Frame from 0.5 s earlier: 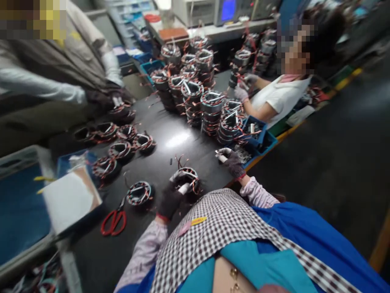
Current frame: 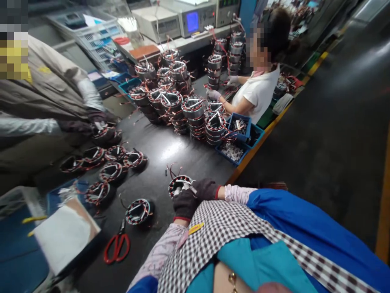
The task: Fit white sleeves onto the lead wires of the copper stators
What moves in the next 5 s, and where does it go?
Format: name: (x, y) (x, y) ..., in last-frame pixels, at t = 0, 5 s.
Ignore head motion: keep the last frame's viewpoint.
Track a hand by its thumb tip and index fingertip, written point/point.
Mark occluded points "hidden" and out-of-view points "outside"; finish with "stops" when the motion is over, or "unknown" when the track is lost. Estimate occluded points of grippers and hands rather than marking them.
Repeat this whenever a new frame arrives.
copper stator with lead wires: (181, 188) (150, 190)
left hand: (192, 191)/(189, 186) (160, 192)/(155, 188)
right hand: (191, 194)/(190, 192) (196, 175)/(193, 174)

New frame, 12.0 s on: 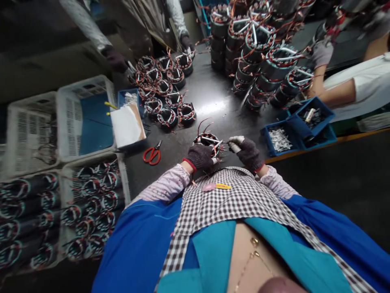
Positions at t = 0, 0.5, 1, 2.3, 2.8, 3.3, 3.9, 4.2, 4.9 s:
copper stator with lead wires: (208, 146) (207, 145) (204, 145) (215, 139) (214, 137) (224, 134) (221, 135) stops
left hand: (216, 158)/(209, 151) (214, 158)/(210, 153) (212, 156)/(207, 153) (219, 147)/(215, 147) (221, 147)/(215, 145) (230, 130)/(226, 114) (220, 128)/(212, 129) (223, 129)/(216, 129) (224, 130)/(217, 130)
right hand: (229, 143)/(226, 143) (224, 142)/(225, 143) (217, 146)/(210, 144) (305, 141)/(304, 138) unknown

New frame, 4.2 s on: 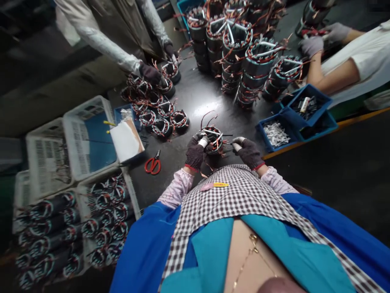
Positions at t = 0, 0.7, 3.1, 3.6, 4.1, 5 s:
copper stator with lead wires: (211, 140) (211, 139) hidden (203, 143) (210, 140) (213, 140)
right hand: (232, 144)/(230, 144) (227, 146)/(229, 146) (232, 141)/(230, 142) (222, 142)/(221, 143) (216, 133)/(216, 130) (217, 114)/(214, 120)

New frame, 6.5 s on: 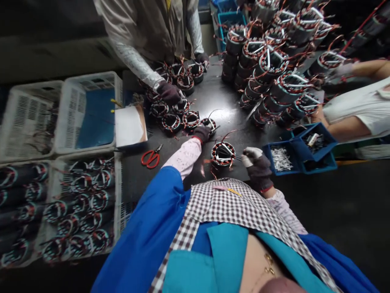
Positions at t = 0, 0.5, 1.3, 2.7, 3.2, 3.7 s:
copper stator with lead wires: (208, 127) (216, 110) (216, 110) hidden hidden hidden
copper stator with lead wires: (191, 120) (191, 120) (191, 120) (210, 114) (206, 108) (206, 108)
left hand: (210, 137)/(209, 131) (216, 168)/(221, 160) unknown
right hand: (242, 156)/(241, 151) (230, 149)/(227, 148) (227, 150)/(226, 146) (251, 155)/(252, 157) (223, 154)/(223, 148) unknown

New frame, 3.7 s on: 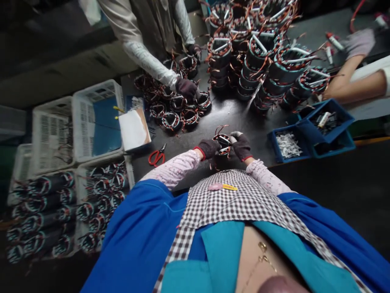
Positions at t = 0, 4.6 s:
left hand: (217, 153)/(218, 152) (224, 155)/(225, 144)

